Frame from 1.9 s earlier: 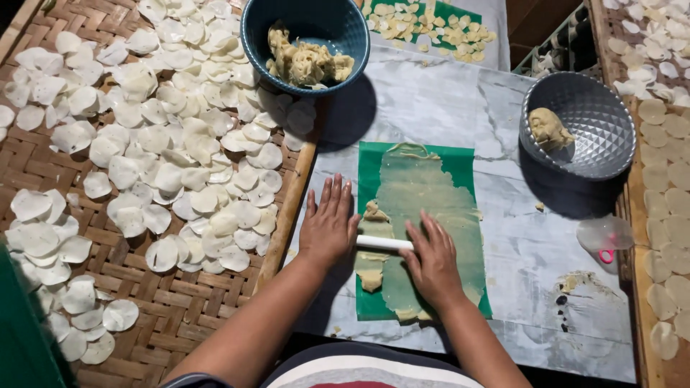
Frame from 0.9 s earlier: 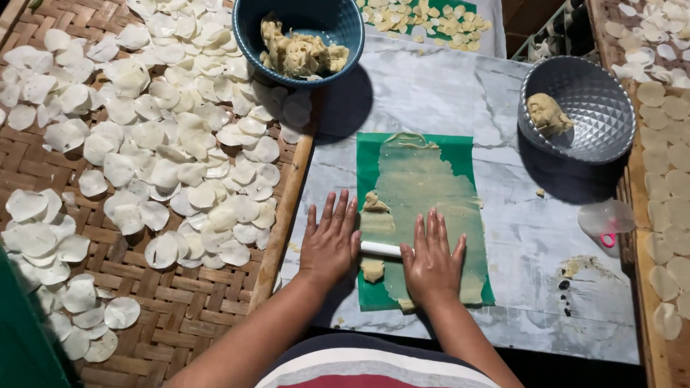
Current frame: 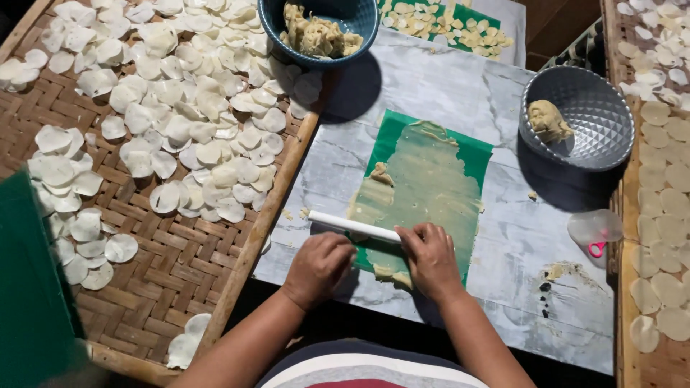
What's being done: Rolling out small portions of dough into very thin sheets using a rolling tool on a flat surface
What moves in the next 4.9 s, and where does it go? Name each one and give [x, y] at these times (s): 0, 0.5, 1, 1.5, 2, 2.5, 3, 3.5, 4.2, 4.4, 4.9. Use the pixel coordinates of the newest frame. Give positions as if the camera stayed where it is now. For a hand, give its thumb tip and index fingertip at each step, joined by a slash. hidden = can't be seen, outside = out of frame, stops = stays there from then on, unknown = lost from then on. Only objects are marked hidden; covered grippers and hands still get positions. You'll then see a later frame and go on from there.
white rolling pin: [373, 231] [377, 233] [370, 229] [370, 230] [380, 211] [386, 201] [376, 229] [371, 232] [380, 222] [373, 235] [373, 235]
left hand: [354, 257]/[354, 247] [350, 217]/[347, 193] [350, 210]/[346, 182] [354, 209]/[349, 180] [357, 175]/[349, 149] [365, 151]/[354, 125] [353, 203]/[348, 178] [349, 195]/[345, 168] [351, 174]/[340, 147] [348, 200]/[339, 172] [346, 208]/[341, 178]
right hand: [400, 249]/[395, 232] [396, 241]/[402, 215] [391, 232]/[408, 207] [391, 231]/[407, 203] [394, 211]/[417, 187] [401, 186]/[422, 166] [401, 244]/[394, 226] [387, 227]/[402, 205] [393, 203]/[411, 181] [389, 232]/[407, 207] [389, 238]/[409, 214]

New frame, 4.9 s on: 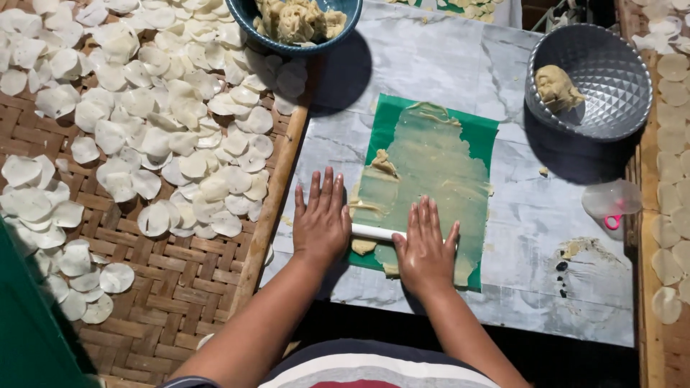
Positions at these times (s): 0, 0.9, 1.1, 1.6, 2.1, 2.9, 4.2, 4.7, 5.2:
white rolling pin: [377, 234] [382, 254] [379, 240] [379, 246] [380, 249] [376, 207] [371, 253] [372, 255] [368, 279]
left hand: [346, 208]/[339, 176] [342, 225]/[334, 195] [342, 201]/[331, 172] [344, 212]/[334, 182] [349, 218]/[337, 183] [349, 155]/[335, 127] [344, 219]/[332, 185] [339, 232]/[324, 198] [325, 284]/[332, 264]
right hand: [395, 235]/[414, 207] [387, 262]/[382, 237] [378, 233]/[386, 203] [379, 241]/[395, 209] [381, 251]/[399, 215] [386, 177]/[406, 153] [387, 248]/[403, 217] [386, 260]/[402, 224] [405, 291]/[399, 273]

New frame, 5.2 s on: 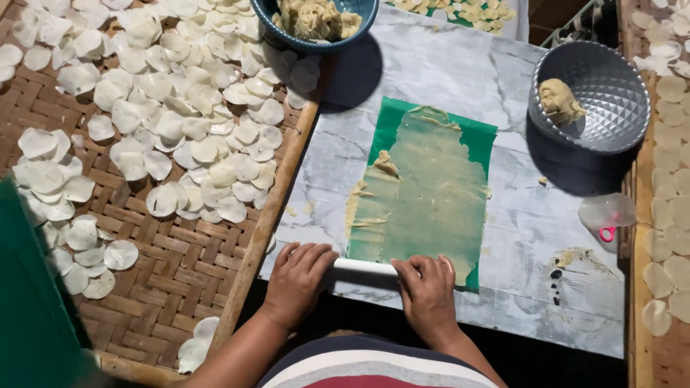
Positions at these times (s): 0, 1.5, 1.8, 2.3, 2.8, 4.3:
white rolling pin: [367, 267] [381, 199] [387, 182] [380, 198] [380, 205] [389, 171]
left hand: [325, 269]/[332, 250] [360, 173]/[355, 145] [366, 136]/[357, 110] [351, 165]/[344, 138] [355, 182]/[347, 155] [361, 149]/[360, 143]
right hand: [401, 281]/[397, 263] [408, 194]/[425, 169] [410, 155]/[430, 133] [401, 187]/[420, 165] [399, 204]/[422, 177] [406, 178]/[408, 168]

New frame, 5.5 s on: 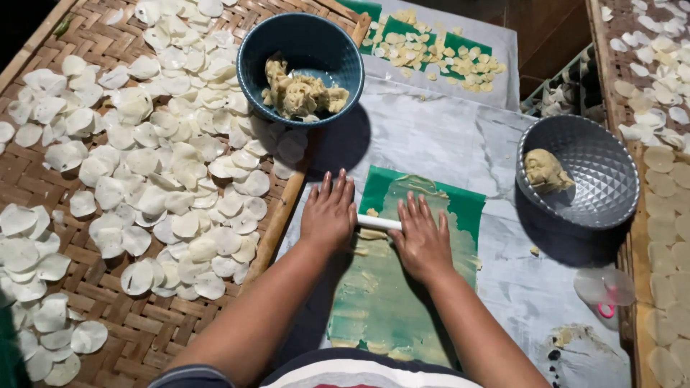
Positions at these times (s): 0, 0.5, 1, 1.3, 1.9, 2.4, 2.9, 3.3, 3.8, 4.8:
white rolling pin: [377, 222] [377, 227] [375, 222] [378, 223] [373, 237] [366, 240] [367, 236] [363, 249] [364, 254] [389, 231]
left hand: [354, 207]/[350, 181] [354, 198]/[349, 172] [351, 190]/[347, 161] [351, 196]/[348, 170] [351, 203]/[350, 179] [342, 211]/[337, 182] [348, 202]/[337, 175] [339, 215]/[332, 190] [337, 225]/[330, 197] [367, 210]/[356, 180]
right hand: [390, 230]/[400, 203] [398, 239]/[397, 224] [389, 219]/[406, 191] [393, 226]/[408, 201] [385, 247]/[403, 220] [382, 245]/[400, 220] [375, 246]/[388, 224] [376, 254]/[392, 226] [393, 260]/[391, 246] [419, 222]/[431, 199]

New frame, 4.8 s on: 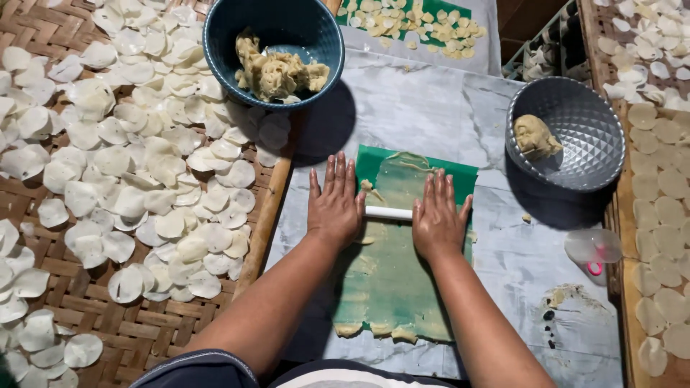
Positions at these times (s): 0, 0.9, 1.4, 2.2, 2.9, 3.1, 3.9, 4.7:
white rolling pin: [388, 213] [363, 237] [357, 246] [360, 250] [358, 268] [364, 252] [369, 216] [374, 199]
left hand: [364, 194]/[350, 163] [339, 232]/[332, 203] [332, 249]/[324, 215] [335, 206]/[320, 176] [328, 289]/[315, 252] [333, 253]/[321, 220] [344, 175]/[334, 149] [349, 168]/[339, 143]
right hand: [418, 202]/[429, 177] [389, 244]/[405, 217] [380, 260]/[398, 230] [385, 222]/[403, 194] [377, 290]/[400, 255] [382, 258]/[405, 227] [390, 189]/[406, 161] [394, 172]/[411, 143]

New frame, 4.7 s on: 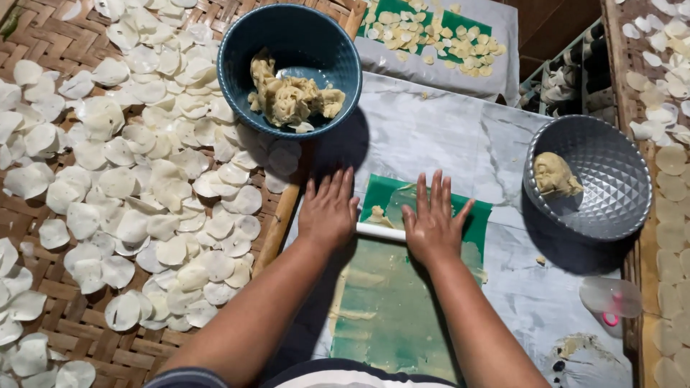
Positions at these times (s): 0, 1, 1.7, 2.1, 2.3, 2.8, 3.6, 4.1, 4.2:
white rolling pin: [382, 232] [380, 247] [381, 229] [372, 251] [380, 260] [372, 285] [368, 324] [399, 314] [400, 319]
left hand: [357, 198]/[348, 172] [358, 235]/[354, 202] [365, 198]/[349, 165] [352, 267]/[344, 229] [358, 249]/[350, 223] [350, 287]/[347, 254] [328, 337]/[328, 301] [366, 338]/[368, 304] [377, 327]/[373, 305]
right hand: [404, 205]/[422, 176] [399, 245]/[418, 214] [400, 206]/[435, 176] [392, 273]/[416, 241] [416, 255]/[427, 235] [392, 297]/[408, 267] [387, 360]/[405, 325] [440, 343]/[440, 322] [504, 304]/[502, 297]

